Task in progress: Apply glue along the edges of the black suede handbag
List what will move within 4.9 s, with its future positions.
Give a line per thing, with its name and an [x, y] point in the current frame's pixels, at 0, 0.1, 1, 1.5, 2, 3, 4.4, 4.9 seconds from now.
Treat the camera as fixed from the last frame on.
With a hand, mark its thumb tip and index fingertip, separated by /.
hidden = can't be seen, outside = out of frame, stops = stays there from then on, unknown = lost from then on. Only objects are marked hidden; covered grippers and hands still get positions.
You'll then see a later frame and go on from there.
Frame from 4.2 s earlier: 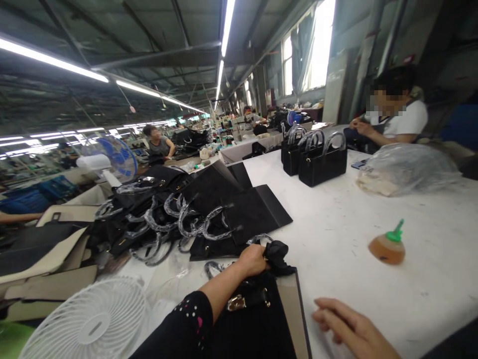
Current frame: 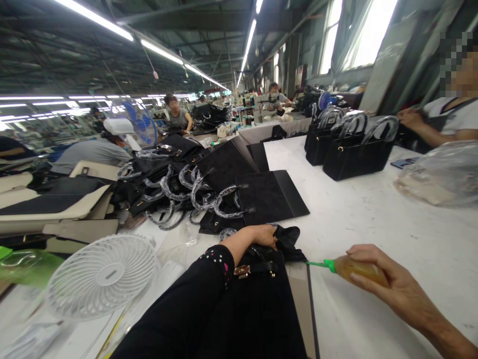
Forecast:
black suede handbag: [265, 304] [265, 305] [262, 306] [261, 309] [260, 311] [257, 318] stops
amber glue bottle with green nozzle: [356, 271] [356, 271] [356, 266] [359, 277] [361, 285] [369, 306] [386, 357] [388, 357]
right hand: [352, 273]/[352, 261] [352, 274]/[353, 263] [354, 271]/[353, 260] [357, 284]/[356, 274] [360, 293]/[358, 280] [368, 313]/[367, 299] outside/[385, 349] outside/[382, 344]

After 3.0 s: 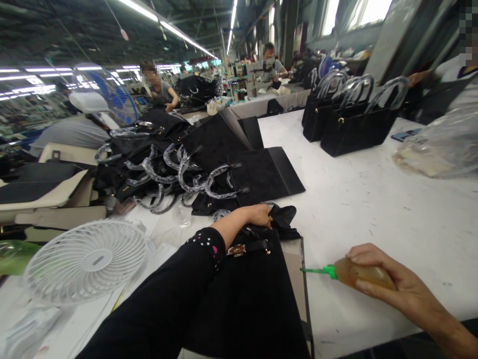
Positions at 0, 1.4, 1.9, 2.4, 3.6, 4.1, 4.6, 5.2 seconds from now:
amber glue bottle with green nozzle: [359, 275] [372, 319] [374, 319] [374, 320] [380, 321] [387, 337] [388, 341] [386, 344]
right hand: [357, 281]/[358, 269] [376, 327]/[372, 312] [374, 325]/[370, 308] [371, 322]/[368, 306] [372, 316]/[363, 297] [378, 328]/[366, 304] [382, 333]/[367, 308] [380, 338]/[367, 314]

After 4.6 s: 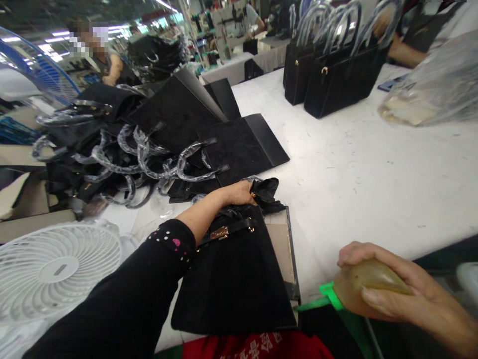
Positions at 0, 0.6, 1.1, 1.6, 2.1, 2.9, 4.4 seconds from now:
black suede handbag: [236, 267] [237, 268] [228, 265] [233, 314] [234, 277] [243, 279] [257, 244]
amber glue bottle with green nozzle: [367, 290] [365, 293] [365, 290] [353, 275] [365, 259] [359, 267] [357, 271]
right hand: [361, 284]/[348, 264] [360, 290]/[348, 269] [359, 288]/[355, 265] [346, 273]/[341, 254] [366, 257]/[362, 240] [359, 268]/[354, 247] [354, 268]/[352, 254]

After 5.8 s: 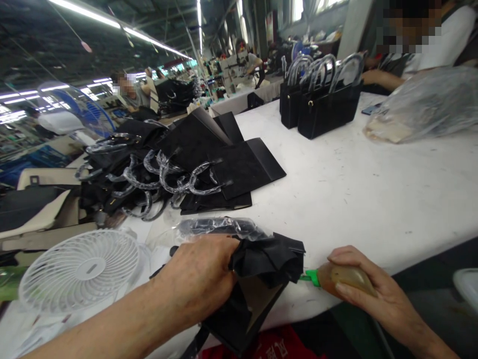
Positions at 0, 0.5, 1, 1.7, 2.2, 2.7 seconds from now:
left hand: [225, 268]/[236, 279] [222, 276]/[235, 290] [224, 280]/[241, 287] [224, 281]/[235, 288] [225, 280]/[233, 287] unknown

